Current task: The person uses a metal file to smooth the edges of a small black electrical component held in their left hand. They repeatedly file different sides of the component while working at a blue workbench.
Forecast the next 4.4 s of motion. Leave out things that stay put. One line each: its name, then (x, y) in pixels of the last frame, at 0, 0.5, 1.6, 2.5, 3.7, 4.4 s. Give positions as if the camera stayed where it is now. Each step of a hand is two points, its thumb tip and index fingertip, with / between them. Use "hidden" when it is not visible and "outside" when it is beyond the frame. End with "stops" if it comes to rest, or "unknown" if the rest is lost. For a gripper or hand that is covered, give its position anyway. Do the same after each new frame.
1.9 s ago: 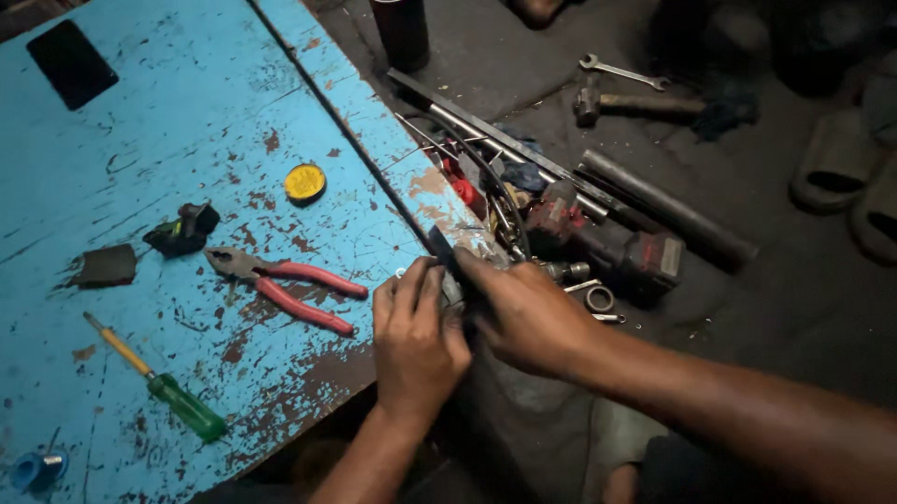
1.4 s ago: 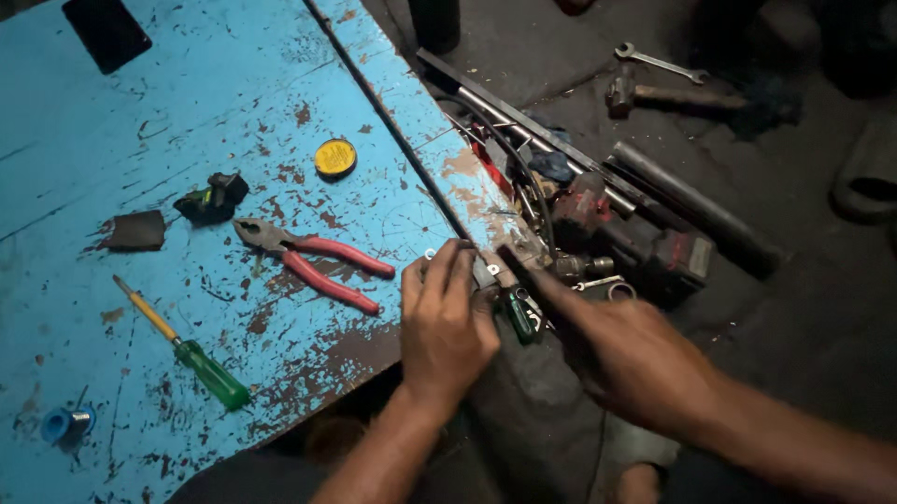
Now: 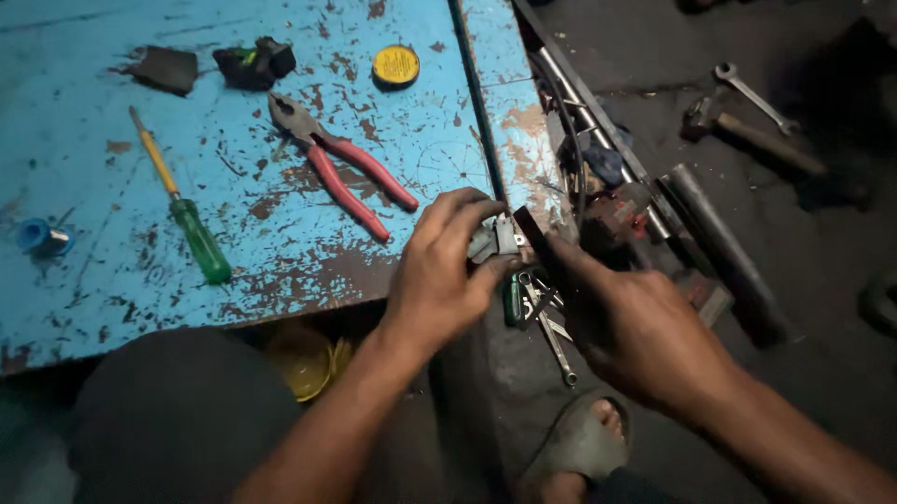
flat metal file: (544, 252) (510, 203) (549, 267) (550, 249) (532, 258) (555, 263)
small black and grey electrical switch: (493, 241) (487, 242) (491, 237) (491, 239) (493, 236) (500, 268)
left hand: (506, 264)/(497, 208) (501, 263)/(496, 211) (503, 259)/(495, 207) (504, 261)/(497, 209) (505, 253)/(494, 206) (529, 277)/(494, 243)
right hand: (581, 325)/(551, 229) (536, 268)/(523, 182) (592, 358)/(562, 246) (574, 300)/(545, 227) (546, 289)/(536, 231) (562, 304)/(553, 247)

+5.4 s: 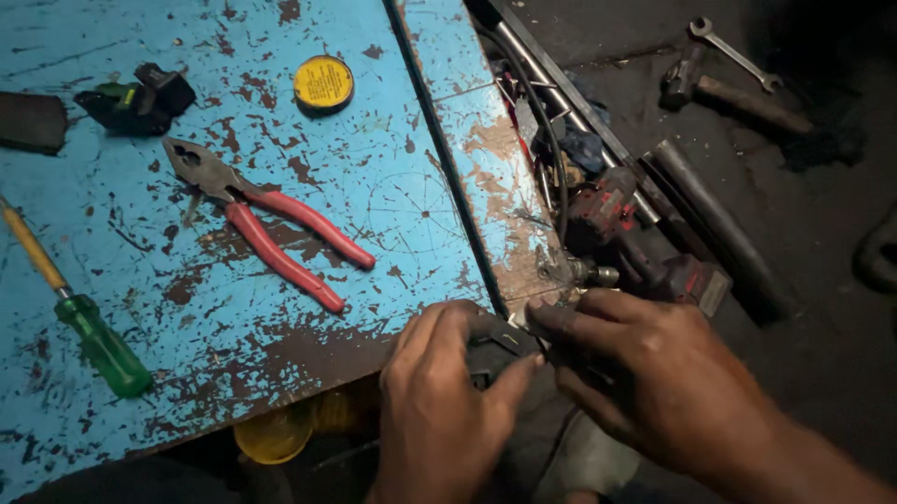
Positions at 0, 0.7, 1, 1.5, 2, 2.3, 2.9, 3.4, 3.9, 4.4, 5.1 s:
flat metal file: (549, 333) (554, 342) (544, 342) (538, 341) (544, 340) (539, 336) (538, 336) (539, 347) (550, 346) (628, 364) (640, 370)
small black and grey electrical switch: (496, 350) (500, 356) (499, 353) (497, 354) (503, 353) (502, 352) (500, 355) (499, 348) (502, 333) (493, 321) (511, 318)
left hand: (527, 364)/(485, 331) (529, 367)/(493, 334) (528, 367)/(497, 331) (526, 367)/(497, 333) (533, 364)/(500, 330) (526, 369)/(500, 334) (529, 369)/(501, 338) (517, 367)/(499, 333) (516, 360)/(495, 322) (523, 346)/(482, 309) (532, 357)/(492, 286)
right hand: (562, 381)/(543, 318) (566, 388)/(541, 322) (566, 383)/(539, 321) (584, 386)/(545, 322) (581, 385)/(549, 328) (577, 383)/(540, 324) (585, 380)/(547, 323) (575, 369)/(553, 326) (567, 367)/(573, 344) (637, 390)/(615, 338) (636, 398)/(622, 338)

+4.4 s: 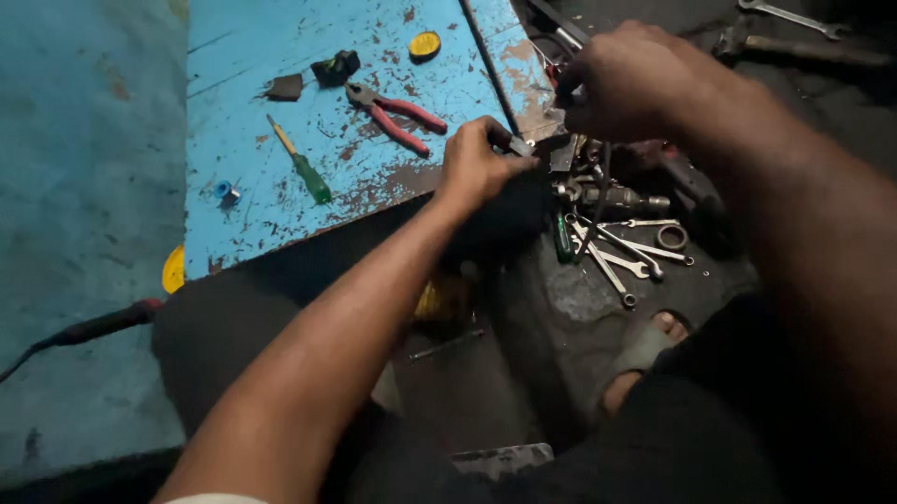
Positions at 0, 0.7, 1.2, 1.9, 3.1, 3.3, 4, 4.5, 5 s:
flat metal file: (572, 112) (590, 128) (584, 81) (563, 97) (544, 134) (540, 120) (539, 126) stops
small black and grey electrical switch: (513, 146) (518, 130) (523, 109) (523, 111) (518, 111) stops
left hand: (533, 161)/(506, 141) (530, 148)/(508, 117) (527, 131)/(518, 85) (520, 130)/(519, 94) (515, 130)/(513, 90) (511, 132)/(512, 93) stops
right hand: (574, 120)/(566, 103) (585, 141)/(580, 115) (593, 77)/(602, 59) (568, 97)/(577, 90) (545, 156)/(543, 101) (544, 146)/(543, 96) (540, 153)/(540, 100) (537, 150)/(540, 104) (533, 148)/(537, 100)

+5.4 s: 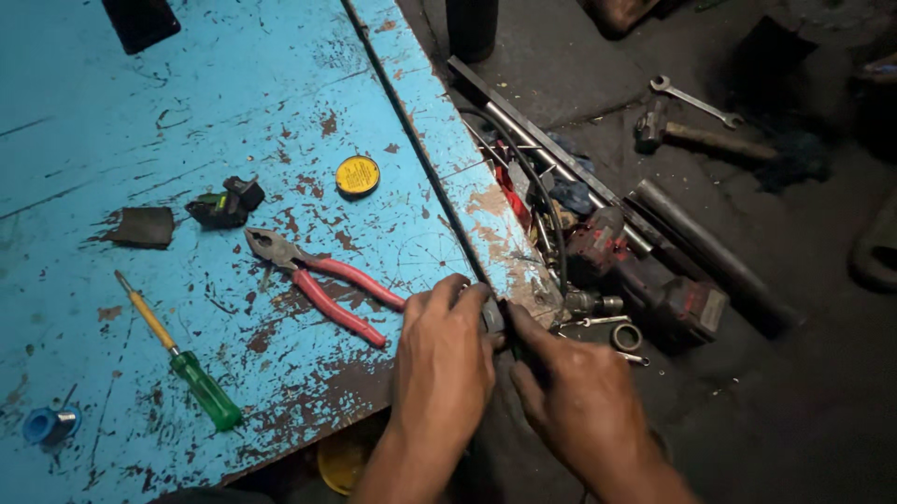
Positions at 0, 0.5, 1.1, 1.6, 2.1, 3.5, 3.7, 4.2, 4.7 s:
flat metal file: (519, 340) (564, 315) (563, 312) (580, 321) (568, 356) (582, 356) (594, 323) (584, 326) (571, 323)
small black and grey electrical switch: (492, 318) (504, 320) (530, 352) (522, 356) (518, 335) (549, 353) (537, 366) (532, 359) (532, 348)
left hand: (486, 340)/(480, 286) (497, 341)/(487, 282) (524, 379)/(527, 318) (536, 385)/(525, 321) (519, 361)/(506, 301) (552, 390)/(543, 331) (545, 397)/(535, 337) (537, 387)/(523, 324) (539, 372)/(526, 317)
right hand: (516, 369)/(513, 304) (560, 345)/(579, 286) (567, 331)/(576, 284) (580, 332)/(581, 297) (583, 362)/(571, 328) (588, 340)/(581, 309) (598, 317)/(593, 290) (582, 317)/(579, 292) (574, 320)/(570, 295)

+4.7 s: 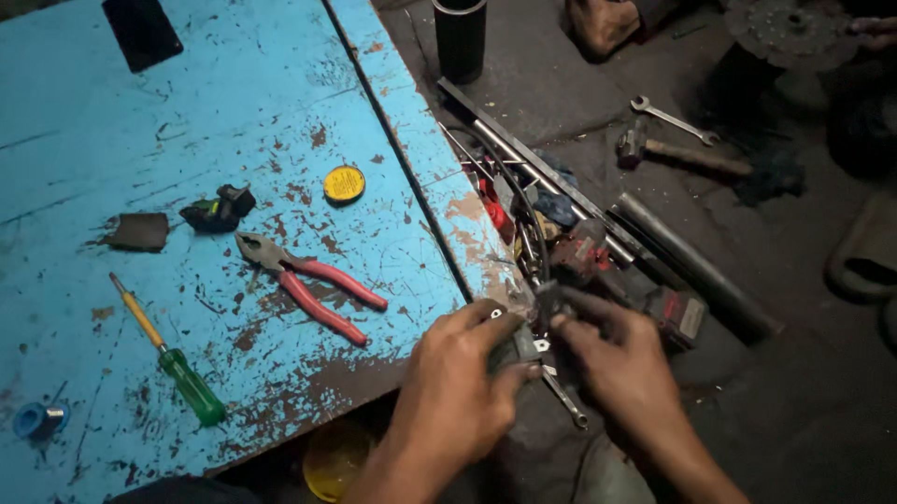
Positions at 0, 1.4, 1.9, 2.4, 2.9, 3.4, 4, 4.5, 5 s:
flat metal file: (555, 322) (556, 363) (560, 358) (575, 340) (555, 362) (579, 345) (581, 340) (547, 327) (527, 324)
small black and grey electrical switch: (516, 343) (494, 321) (487, 326) (489, 330) (500, 332) (512, 337) (497, 362) (467, 319) (476, 316)
left hand: (522, 365)/(510, 314) (500, 347)/(489, 300) (494, 353)/(482, 305) (499, 358)/(487, 305) (502, 358)/(493, 304) (501, 308)/(521, 323) (490, 291)/(518, 331) (481, 307)/(472, 307) (488, 305)/(475, 296)
right hand: (557, 319)/(554, 296) (562, 343)/(545, 320) (565, 336)/(547, 312) (577, 322)/(564, 302) (553, 340)/(540, 320) (583, 324)/(568, 300) (585, 325)/(572, 296) (555, 336)/(559, 303) (533, 342)/(531, 292)

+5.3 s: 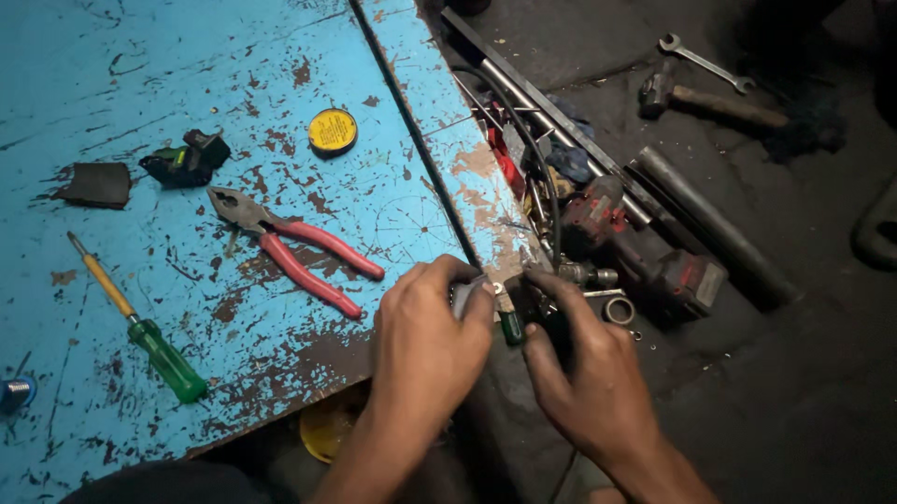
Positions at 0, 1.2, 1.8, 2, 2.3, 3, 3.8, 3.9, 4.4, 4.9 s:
flat metal file: (530, 308) (514, 287) (504, 289) (503, 279) (504, 291) (512, 262) (509, 316) (501, 329) (523, 295) (505, 287)
small black and grey electrical switch: (469, 295) (485, 296) (482, 299) (476, 296) (477, 302) (482, 302) (482, 339) (485, 344) (470, 313) (475, 279)
left hand: (483, 285)/(471, 275) (465, 295)/(471, 283) (473, 296)/(467, 289) (471, 295)/(464, 288) (475, 301)/(466, 300) (476, 305)/(466, 301) (482, 340)/(467, 333) (480, 339)/(465, 331) (469, 298)/(462, 296) (478, 281)/(468, 270)
right hand: (530, 331)/(531, 272) (516, 309)/(517, 260) (511, 297)/(513, 252) (509, 288)/(513, 246) (514, 305)/(517, 262) (513, 282)/(521, 244) (508, 333)/(515, 292) (506, 343)/(512, 299) (526, 301)/(533, 262) (517, 302)/(521, 256)

